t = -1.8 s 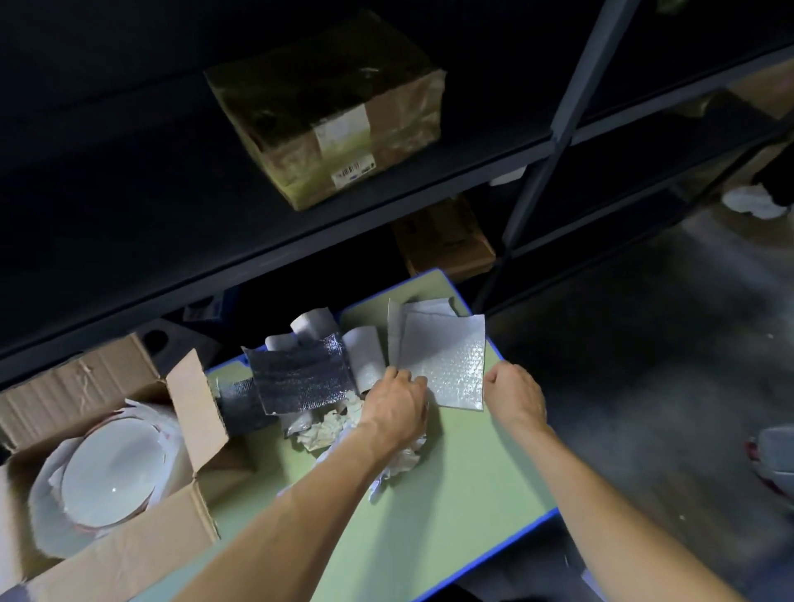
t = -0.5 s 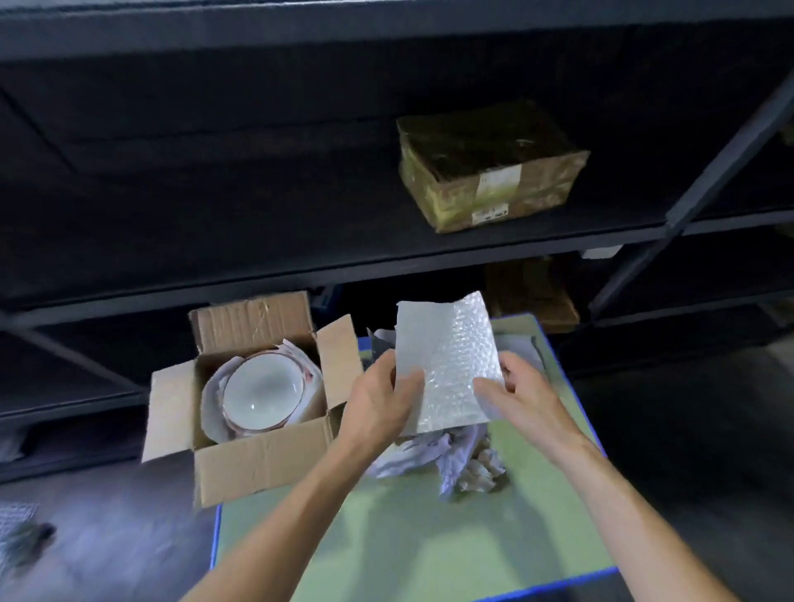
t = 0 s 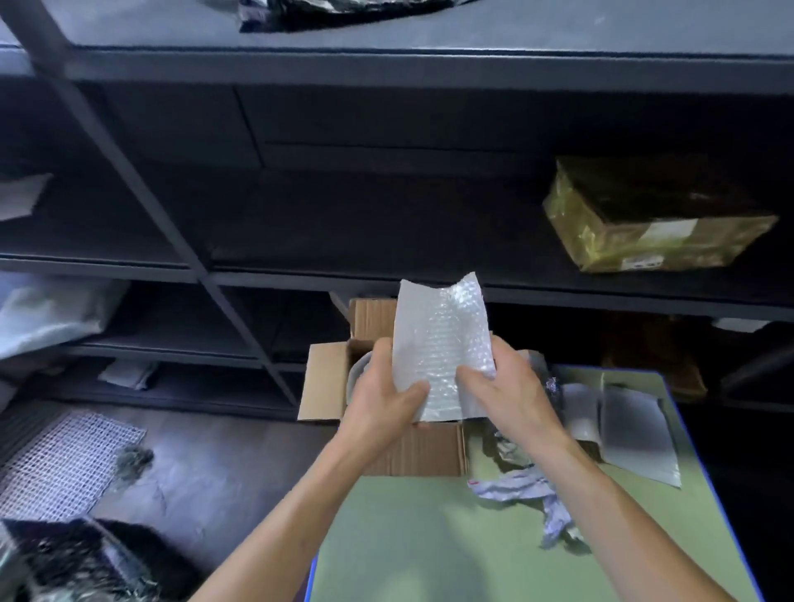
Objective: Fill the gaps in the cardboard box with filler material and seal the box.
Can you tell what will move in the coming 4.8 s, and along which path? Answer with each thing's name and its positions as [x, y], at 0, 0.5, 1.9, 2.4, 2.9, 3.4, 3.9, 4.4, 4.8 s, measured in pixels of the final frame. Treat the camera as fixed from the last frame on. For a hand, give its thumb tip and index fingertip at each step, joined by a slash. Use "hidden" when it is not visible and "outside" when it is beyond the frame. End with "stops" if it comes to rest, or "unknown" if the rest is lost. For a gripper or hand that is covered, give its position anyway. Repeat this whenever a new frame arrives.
white bubble wrap sheet: [442, 349] [363, 353] [400, 339] [349, 328] [363, 327] [339, 353] [360, 360] [352, 374] [371, 380]
left hand: [421, 383]/[414, 355] [338, 323]/[334, 315] [361, 377]/[356, 379] [367, 399]/[363, 385] [389, 386]/[379, 358] [349, 420]/[356, 411] [352, 431]/[355, 424] [342, 415]/[354, 413] [337, 391]/[340, 392]
right hand: [459, 366]/[457, 351] [403, 386]/[394, 378] [439, 323]/[409, 315] [376, 292]/[351, 306] [388, 292]/[360, 301] [360, 309]/[333, 328] [376, 308]/[354, 331] [359, 340]/[338, 353] [381, 335]/[356, 358]

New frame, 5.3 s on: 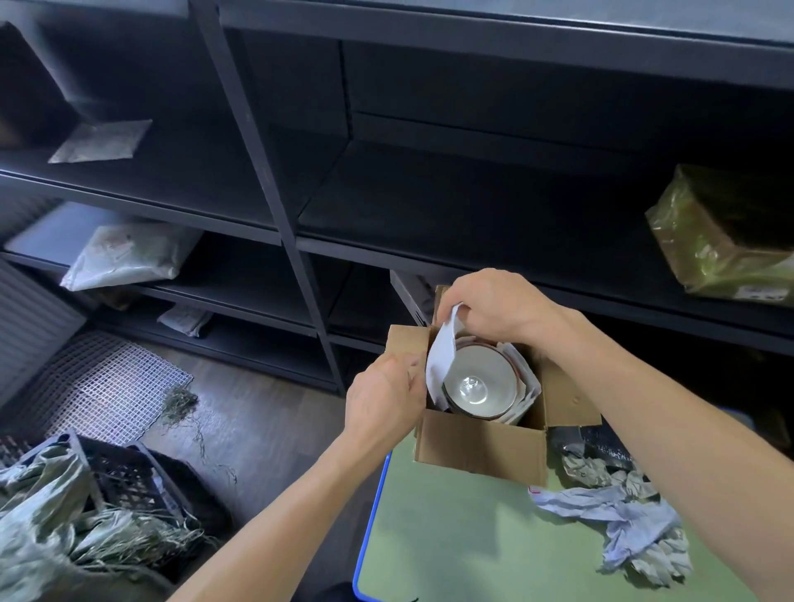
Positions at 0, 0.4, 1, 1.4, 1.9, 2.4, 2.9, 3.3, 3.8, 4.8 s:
white bubble wrap sheet: [442, 359] [436, 368] [439, 369] [435, 363] [435, 362] [440, 371] stops
silvery bubble wrap sheet: [605, 444] [605, 444] [605, 444] [605, 444] [605, 444] [605, 444] [605, 444] [605, 444] [605, 444] [633, 409]
left hand: [414, 370]/[414, 368] [458, 380]/[423, 367] [448, 371]/[425, 387] [438, 389]/[427, 405] [444, 384]/[428, 403] [428, 366]/[426, 367] [435, 347]/[431, 354] [441, 343]/[435, 350] [498, 360]/[493, 368] [590, 454]/[579, 463]
right hand: [464, 308]/[439, 324] [454, 333]/[426, 344] [452, 331]/[434, 341] [447, 340]/[432, 343] [466, 343]/[441, 337] [451, 385]/[453, 388] [453, 398]/[450, 405] [478, 399]/[460, 399] [528, 415]/[515, 416] [587, 417]/[596, 423]

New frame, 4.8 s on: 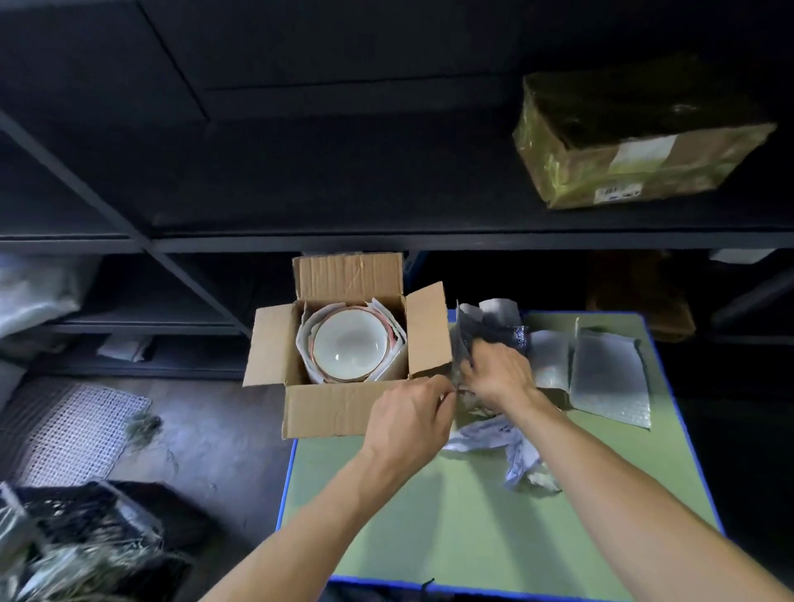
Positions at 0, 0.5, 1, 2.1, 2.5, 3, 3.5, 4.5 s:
silvery bubble wrap sheet: [490, 338] [512, 337] [497, 331] [407, 355] [383, 341] [399, 345] [407, 314] [409, 300]
left hand: [444, 392]/[440, 402] [506, 357]/[490, 365] [477, 351]/[468, 342] [387, 369]/[387, 346] [397, 390]/[376, 316] [397, 355]/[395, 341] [408, 340]/[392, 296] [382, 324]/[394, 325]
right hand: [464, 355]/[478, 357] [533, 374]/[552, 387] [486, 364]/[498, 378] [399, 359]/[413, 344] [379, 350]/[379, 365] [407, 339]/[423, 361] [405, 323]/[417, 335] [427, 304]/[414, 284]

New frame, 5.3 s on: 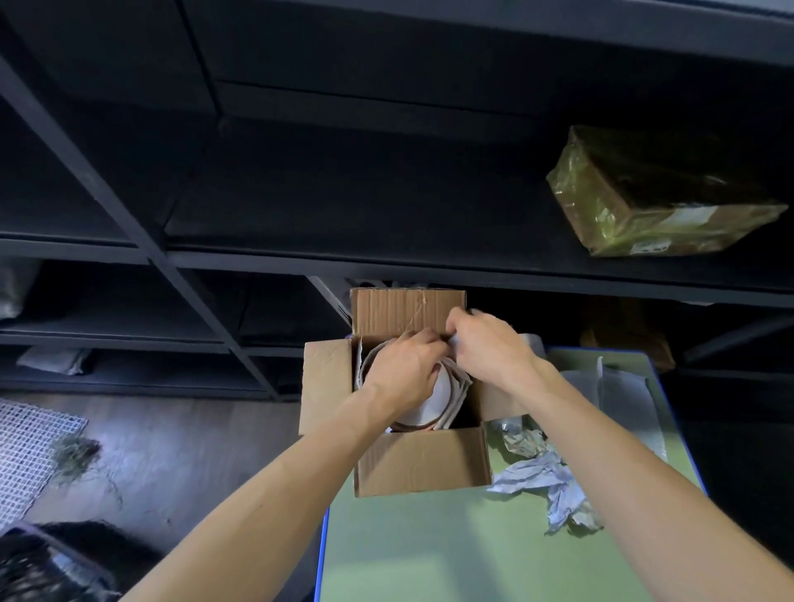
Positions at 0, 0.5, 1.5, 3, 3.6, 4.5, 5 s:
silvery bubble wrap piece: hidden hidden hidden [502, 382] [541, 376] [628, 416] [596, 406]
left hand: [436, 360]/[444, 355] [440, 354]/[444, 353] [438, 356]/[446, 352] [535, 433]/[517, 412] [584, 430]/[563, 406] [619, 398]/[618, 406] [609, 407]/[591, 410]
right hand: [459, 342]/[454, 326] [455, 348]/[458, 338] [478, 370]/[465, 373] [576, 417]/[559, 409] [569, 390]/[553, 383] [623, 402]/[621, 383] [597, 411]/[577, 376]

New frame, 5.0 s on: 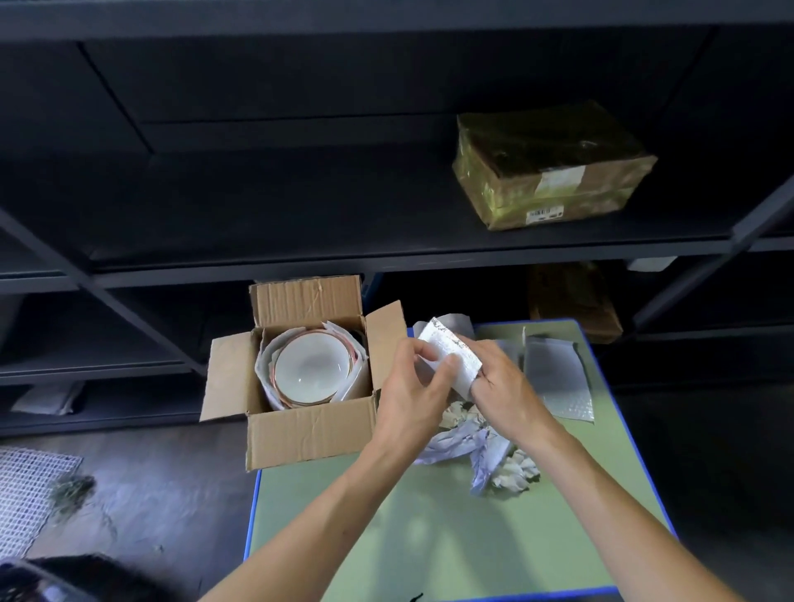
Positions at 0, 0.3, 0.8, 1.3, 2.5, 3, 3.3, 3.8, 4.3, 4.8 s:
silvery bubble wrap piece: [450, 356] [419, 349] [370, 335] [378, 357] [355, 365] [359, 369] [355, 385] [356, 379] stops
left hand: [453, 354]/[440, 359] [422, 343]/[396, 332] [352, 320]/[347, 321] [363, 360]/[360, 351] [341, 384]/[344, 387] [338, 381]/[339, 383] [340, 381]/[347, 380] [341, 381]/[346, 379] stops
right hand: [458, 363]/[435, 332] [437, 332]/[425, 327] [376, 327]/[375, 307] [390, 344]/[368, 332] [333, 382]/[341, 349] [359, 380]/[352, 358] [359, 388]/[356, 387] [366, 405]/[358, 405] [375, 401]/[353, 396] [379, 404]/[352, 395]

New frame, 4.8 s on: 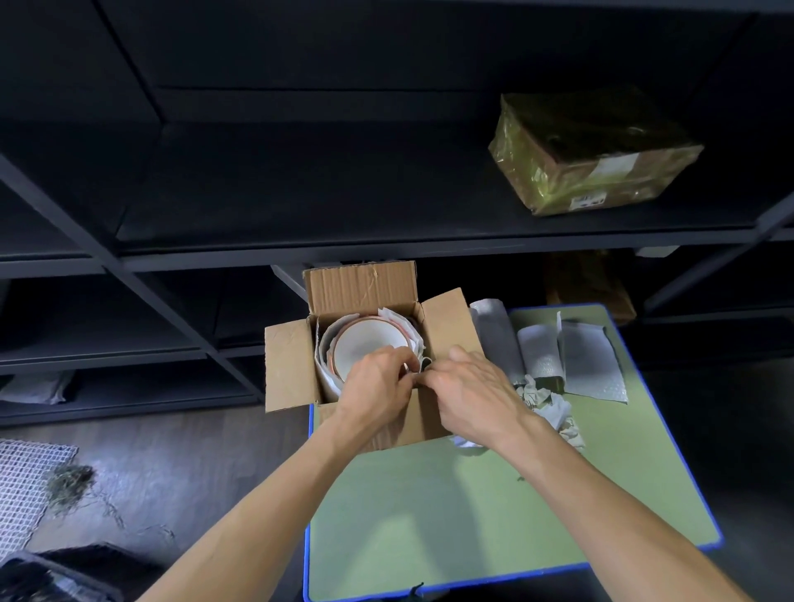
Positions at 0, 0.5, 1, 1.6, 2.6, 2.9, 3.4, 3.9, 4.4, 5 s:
rolled white bubble wrap: [540, 351] [540, 351] [540, 351] [541, 349] [547, 326] [513, 326] [458, 326] [450, 314] [432, 315] [423, 326]
left hand: [411, 373]/[414, 369] [414, 370]/[420, 369] [522, 366]/[518, 371] [545, 366]/[536, 366] [577, 334]/[520, 281] [541, 327]/[521, 306] [450, 312]/[445, 300] [425, 320]/[428, 314] [416, 361]/[418, 355] [414, 364]/[424, 348]
right hand: [452, 391]/[419, 382] [463, 390]/[431, 384] [549, 396]/[523, 379] [566, 381]/[561, 341] [587, 334]/[572, 314] [532, 317]/[532, 334] [471, 321]/[456, 303] [469, 305]/[453, 285] [447, 305]/[429, 293] [428, 327]/[433, 327]

